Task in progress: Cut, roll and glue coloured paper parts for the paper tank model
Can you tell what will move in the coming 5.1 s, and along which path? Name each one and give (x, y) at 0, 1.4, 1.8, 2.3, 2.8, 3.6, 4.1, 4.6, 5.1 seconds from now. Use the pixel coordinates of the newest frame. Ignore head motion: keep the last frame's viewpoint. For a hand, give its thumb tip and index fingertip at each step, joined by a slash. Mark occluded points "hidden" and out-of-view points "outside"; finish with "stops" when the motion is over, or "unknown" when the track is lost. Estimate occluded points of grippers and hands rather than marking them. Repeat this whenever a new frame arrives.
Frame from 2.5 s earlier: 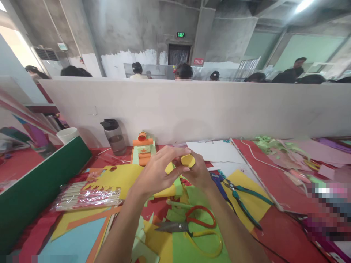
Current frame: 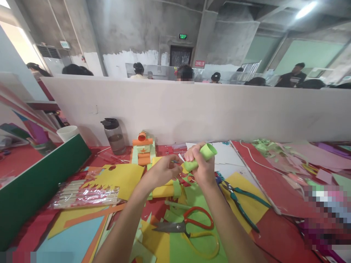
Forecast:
green paper tube: (200, 157) (204, 156) (205, 155) (180, 164) (192, 173) (183, 191) (192, 180) (185, 175) (179, 170)
small yellow paper circle: (180, 169) hidden (184, 167) (165, 188) (152, 209) hidden hidden hidden outside
yellow paper sheet with cut-outs: (121, 179) (121, 179) (121, 179) (121, 179) (121, 179) (116, 181) (123, 185) (131, 195) (166, 232)
left hand: (184, 169)/(183, 166) (192, 170)/(186, 166) (185, 166)/(181, 167) (170, 194)/(170, 197) (153, 203)/(149, 211) (121, 194)/(122, 194) (132, 189)/(132, 193) (125, 196)/(124, 197) outside
right hand: (192, 147)/(195, 154) (194, 147)/(198, 155) (194, 149)/(199, 153) (179, 177)/(175, 163) (192, 187)/(186, 171) (183, 204)/(177, 194) (192, 187)/(192, 177) (181, 169)/(181, 162) (176, 212)/(169, 198)

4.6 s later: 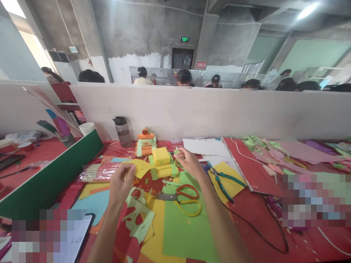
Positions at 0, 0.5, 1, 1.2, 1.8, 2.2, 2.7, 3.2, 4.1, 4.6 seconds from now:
small yellow paper circle: hidden (168, 212) (151, 187) (152, 184) (154, 190) (155, 194) (157, 199) hidden hidden hidden
yellow paper sheet with cut-outs: (138, 167) (162, 190) (168, 199) (168, 197) (164, 209) (162, 208) (163, 202) (163, 204) (160, 203) (161, 202)
light green pen: (171, 183) (171, 183) (171, 183) (171, 183) (171, 183) (171, 183) (171, 183) (171, 183) (175, 175) (171, 173)
scissors with red and yellow handles: (175, 197) (175, 197) (175, 197) (175, 197) (175, 197) (175, 197) (188, 196) (191, 191) stops
left hand: (135, 167)/(134, 169) (167, 209)/(166, 213) (150, 186)/(146, 189) (149, 183)/(147, 187) (150, 197)/(154, 200) (150, 197)/(153, 201) (153, 194)/(154, 200) (158, 204)/(155, 198) (153, 196)/(155, 196) (148, 191)/(152, 190)
right hand: (175, 154)/(176, 150) (169, 181)/(165, 174) (177, 182)/(173, 179) (177, 180)/(174, 177) (172, 189)/(168, 187) (172, 186)/(170, 182) (186, 193)/(178, 183) (204, 192)/(196, 189) (183, 177)/(181, 179) (173, 176)/(170, 179)

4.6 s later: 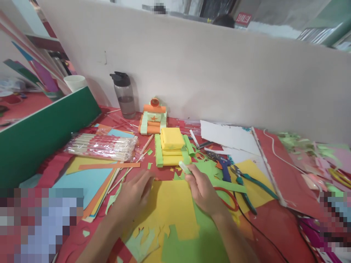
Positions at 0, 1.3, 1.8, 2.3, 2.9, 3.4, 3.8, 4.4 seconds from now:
light green pen: (185, 169) hidden hidden hidden (166, 179) (184, 172) (179, 177) (175, 180)
small translucent pen cap: (182, 164) hidden hidden hidden (141, 173) stops
left hand: (150, 182)/(155, 181) (153, 185)/(160, 183) (155, 186)/(160, 184) (147, 181)/(153, 179) (156, 205)/(157, 206) (157, 204)/(158, 203) (157, 205)/(161, 199) (156, 200)/(161, 199)
right hand: (186, 172)/(181, 174) (163, 184)/(161, 184) (162, 185)/(161, 182) (177, 176)/(167, 174) (171, 180)/(165, 175) (177, 172)/(170, 169) (167, 179)/(168, 181) (167, 184)/(168, 187)

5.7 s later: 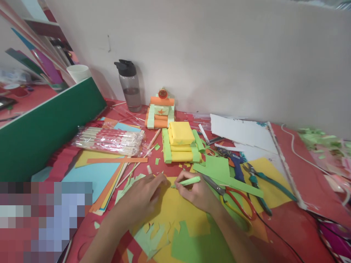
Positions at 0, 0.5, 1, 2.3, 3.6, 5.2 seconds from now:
light green pen: (189, 181) (186, 185) (186, 183) (182, 189) (184, 190) (176, 178)
left hand: (158, 189)/(165, 188) (153, 188)/(164, 186) (152, 188)/(164, 186) (154, 186)/(164, 187) (156, 192)/(164, 190) (167, 213)/(173, 191)
right hand: (177, 184)/(178, 188) (175, 187)/(176, 192) (174, 187)/(175, 192) (170, 193)/(166, 191) (176, 184)/(168, 185) (167, 183)/(166, 186)

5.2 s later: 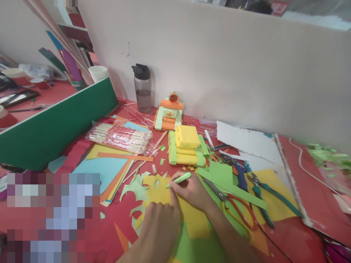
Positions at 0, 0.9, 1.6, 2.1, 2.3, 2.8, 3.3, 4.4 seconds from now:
small yellow paper circle: (169, 189) (169, 188) (170, 186) (171, 183) (171, 183) (172, 182) (172, 182) hidden
light green pen: (180, 179) (181, 180) (182, 178) (185, 175) (186, 175) (186, 174) (188, 175) (199, 174)
left hand: (169, 213)/(175, 192) (164, 212)/(173, 192) (165, 206)/(172, 192) (168, 206)/(173, 195) (168, 208)/(174, 194) (168, 205)/(172, 195) (167, 205)/(173, 194) (170, 194)/(170, 198)
right hand: (171, 182)/(170, 186) (172, 181)/(170, 184) (172, 180)/(171, 183) (174, 176)/(174, 181) (174, 176)/(176, 180) (176, 175)/(179, 181) (176, 176)/(180, 182) (187, 170)/(189, 175)

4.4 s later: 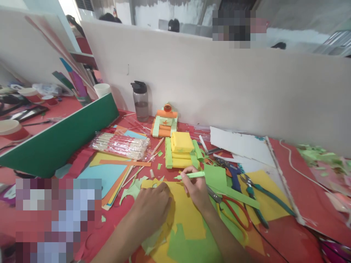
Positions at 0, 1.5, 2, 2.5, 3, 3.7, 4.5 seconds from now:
light green pen: (192, 175) (201, 174) (196, 176) (190, 177) (188, 179) (187, 180) (182, 175)
small translucent pen cap: (152, 173) hidden hidden (170, 174) (176, 177) (175, 176) (174, 174)
left hand: (166, 196)/(166, 200) (151, 187)/(156, 179) (157, 179)/(156, 180) (168, 177)/(168, 176) (174, 179)/(176, 177) (181, 182)/(181, 180) (171, 174)/(173, 177)
right hand: (181, 173)/(184, 177) (200, 170)/(199, 174) (195, 174)/(197, 175) (191, 176)/(191, 177) (189, 178)/(188, 177) (186, 181)/(185, 178) (186, 179)/(181, 174)

